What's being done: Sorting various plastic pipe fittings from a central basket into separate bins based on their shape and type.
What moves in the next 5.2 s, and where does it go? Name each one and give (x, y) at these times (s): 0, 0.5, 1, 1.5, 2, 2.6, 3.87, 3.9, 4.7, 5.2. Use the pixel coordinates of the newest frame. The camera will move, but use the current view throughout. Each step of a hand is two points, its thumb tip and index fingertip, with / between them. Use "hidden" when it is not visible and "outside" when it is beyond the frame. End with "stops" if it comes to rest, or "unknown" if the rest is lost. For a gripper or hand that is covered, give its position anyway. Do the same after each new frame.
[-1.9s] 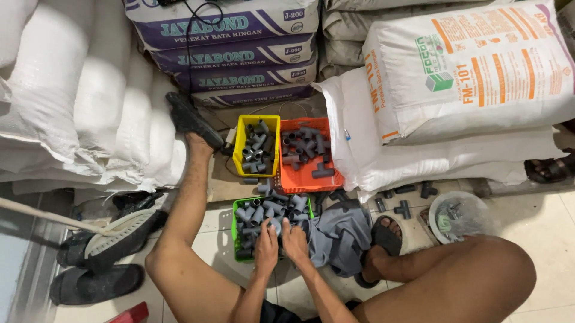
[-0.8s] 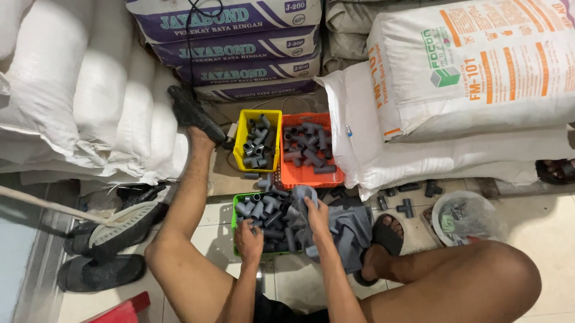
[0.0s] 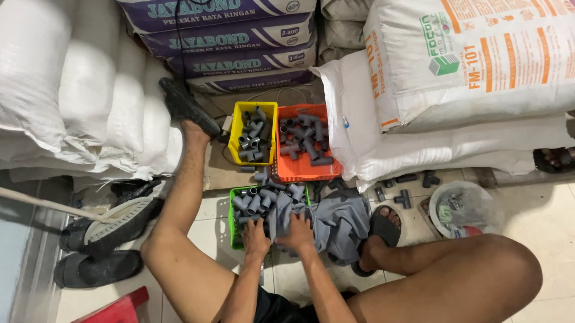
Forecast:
gray cloth: (328, 226) (339, 217) (338, 214) (331, 214) (343, 214) (346, 215) (334, 220) (334, 219) (337, 219) (339, 220)
gray PVC tee fitting: (257, 220) (264, 225) (248, 218) (274, 224) hidden hidden (278, 221) stops
left hand: (266, 236)/(260, 220) (271, 223)/(261, 222) (241, 208)/(244, 211) (269, 211)/(274, 211) (289, 238)/(284, 234) (274, 219)/(269, 227) (295, 215)/(280, 213) (293, 215)/(279, 213) (284, 215)/(275, 213) (286, 219)/(280, 217)
right hand: (279, 238)/(293, 214) (340, 200)/(341, 201) (340, 195)/(335, 203) (285, 231)/(284, 220) (303, 211)/(314, 207) (305, 207)/(326, 200) (296, 206)/(299, 224) (294, 208)/(298, 220) (285, 218)/(297, 215) (289, 214)/(304, 223)

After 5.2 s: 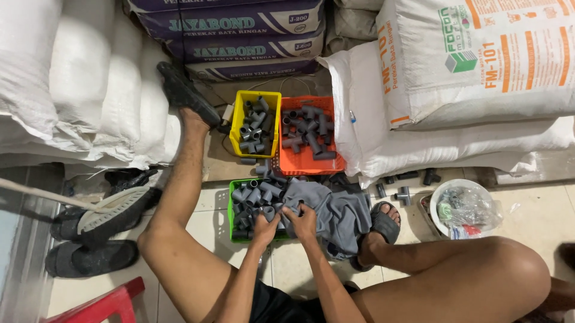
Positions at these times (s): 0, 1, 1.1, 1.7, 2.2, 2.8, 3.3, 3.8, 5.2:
gray PVC tee fitting: (270, 213) (272, 215) (272, 214) (267, 214) (255, 183) (240, 198) (266, 213) (269, 221) (267, 195)
gray PVC tee fitting: hidden hidden hidden hidden hidden hidden (291, 205) (278, 213) (295, 198)
left hand: (279, 211)/(272, 209) (280, 211)/(276, 217) (279, 210)/(277, 217) (281, 213)/(276, 217) (257, 188)/(254, 180) (257, 195)/(247, 198) (270, 213)/(267, 212) (267, 230)/(266, 229) (278, 196)/(273, 188)
right hand: (282, 207)/(297, 216) (290, 201)/(297, 222) (290, 200)/(297, 221) (300, 201)/(303, 206) (301, 206)/(307, 205) (295, 200)/(305, 189) (288, 204)/(288, 198) (270, 216)/(277, 219) (280, 197)/(282, 193)

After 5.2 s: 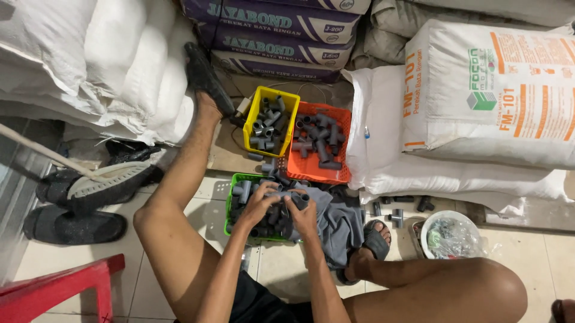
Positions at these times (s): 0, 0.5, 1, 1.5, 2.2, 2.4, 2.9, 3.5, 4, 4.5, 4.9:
gray PVC tee fitting: (272, 193) (268, 198) (266, 206) (263, 204) (262, 206) (263, 205) (263, 204) (268, 195) (261, 197) (262, 196) (266, 195)
gray PVC tee fitting: (299, 200) (294, 198) (290, 203) (286, 204) (283, 205) (286, 203) (288, 200) (294, 189) (287, 194) stops
left hand: (284, 196)/(278, 187) (279, 195)/(277, 200) (275, 201)/(273, 207) (270, 198)/(269, 204) (271, 199)/(270, 205) (273, 199)/(270, 206) (272, 195)/(269, 205) (279, 190)/(277, 197) (271, 191)/(270, 199) (273, 189)/(270, 196) (274, 189)/(269, 193)
right hand: (285, 197)/(287, 193) (288, 196)/(286, 201) (283, 200)/(284, 206) (278, 201)/(279, 205) (275, 205)/(277, 204) (280, 201)/(280, 211) (281, 200)/(284, 209) (286, 188)/(287, 199) (277, 191)/(278, 198) (280, 190)/(280, 198) (281, 195)/(283, 193)

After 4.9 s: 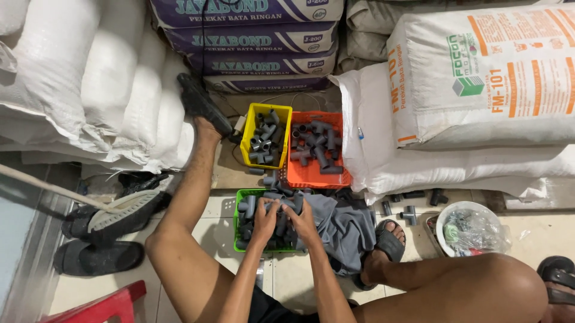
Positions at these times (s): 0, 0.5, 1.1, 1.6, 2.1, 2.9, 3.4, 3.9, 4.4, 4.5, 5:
gray PVC tee fitting: (270, 205) (274, 208) (269, 209) (268, 216) (269, 224) (263, 209) (260, 209) (251, 206) (264, 199) stops
gray PVC tee fitting: (294, 204) (299, 203) (294, 202) (291, 204) (290, 209) (283, 207) (277, 213) (293, 207) (287, 208) stops
left hand: (277, 199)/(273, 203) (287, 203)/(284, 206) (279, 201)/(278, 209) (281, 211)/(278, 210) (283, 221)/(280, 221) (266, 201)/(267, 201) (259, 203)/(261, 207) (260, 200)/(257, 200) (269, 196)/(267, 207) (272, 196)/(267, 208) (270, 194)/(271, 205)
right hand: (285, 204)/(287, 202) (292, 201)/(291, 210) (285, 200)/(286, 206) (282, 208)/(285, 213) (283, 212)/(286, 207) (274, 219)/(281, 199) (268, 221)/(275, 206) (282, 209)/(293, 199) (278, 210)/(279, 206) stops

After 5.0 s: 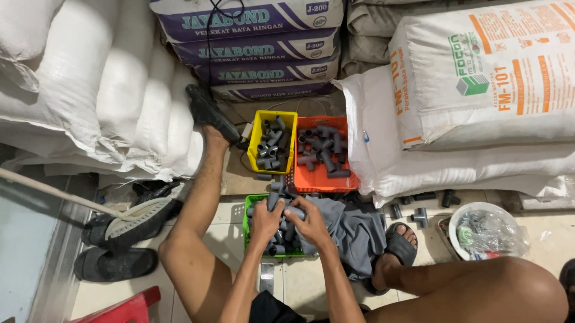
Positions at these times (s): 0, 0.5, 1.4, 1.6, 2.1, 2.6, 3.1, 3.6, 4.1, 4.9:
gray PVC tee fitting: (272, 202) (274, 200) (277, 208) (278, 209) (276, 206) (280, 206) (273, 209) (271, 212) (265, 215) (266, 212)
gray PVC tee fitting: (295, 212) (295, 211) (294, 215) (294, 216) (300, 210) (307, 205) (309, 205) (296, 209) (288, 213) (291, 206)
left hand: (279, 198)/(279, 210) (282, 199)/(279, 213) (283, 207)/(282, 221) (282, 207)/(282, 221) (282, 205)/(282, 218) (287, 206)/(288, 221) (282, 205)/(283, 205) (280, 205)/(279, 207) (271, 211)/(276, 223) (277, 204)/(277, 209)
right hand: (285, 210)/(290, 211) (283, 214)/(288, 208) (301, 204)/(292, 210) (301, 206)/(295, 212) (304, 200)/(296, 212) (304, 200)/(302, 211) (301, 202)/(299, 201) (290, 211)/(290, 206) (279, 213)/(283, 213) (284, 207)/(297, 199)

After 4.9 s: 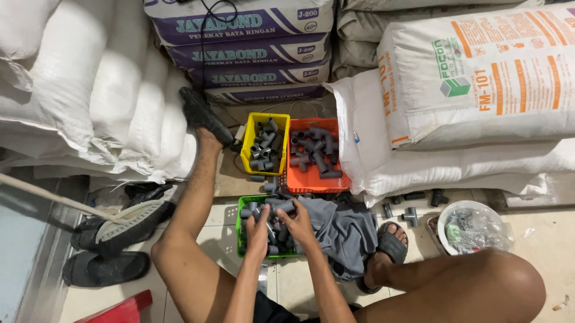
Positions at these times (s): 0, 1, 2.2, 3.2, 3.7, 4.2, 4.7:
gray PVC tee fitting: (259, 214) (263, 205) (268, 210) (276, 223) (263, 227) stops
gray PVC tee fitting: (283, 207) (288, 211) (291, 210) (302, 206) (303, 207) (281, 225) hidden
left hand: (270, 205)/(269, 210) (270, 202)/(272, 213) (272, 208)/(275, 219) (272, 222)/(262, 224) (280, 222)/(267, 222) (274, 223)/(268, 221) (271, 218)/(263, 214)
right hand: (276, 208)/(290, 200) (279, 205)/(282, 213) (285, 209)/(290, 218) (291, 235)/(300, 217) (300, 211)/(304, 206) (280, 234)/(274, 214) (278, 221)/(287, 229)

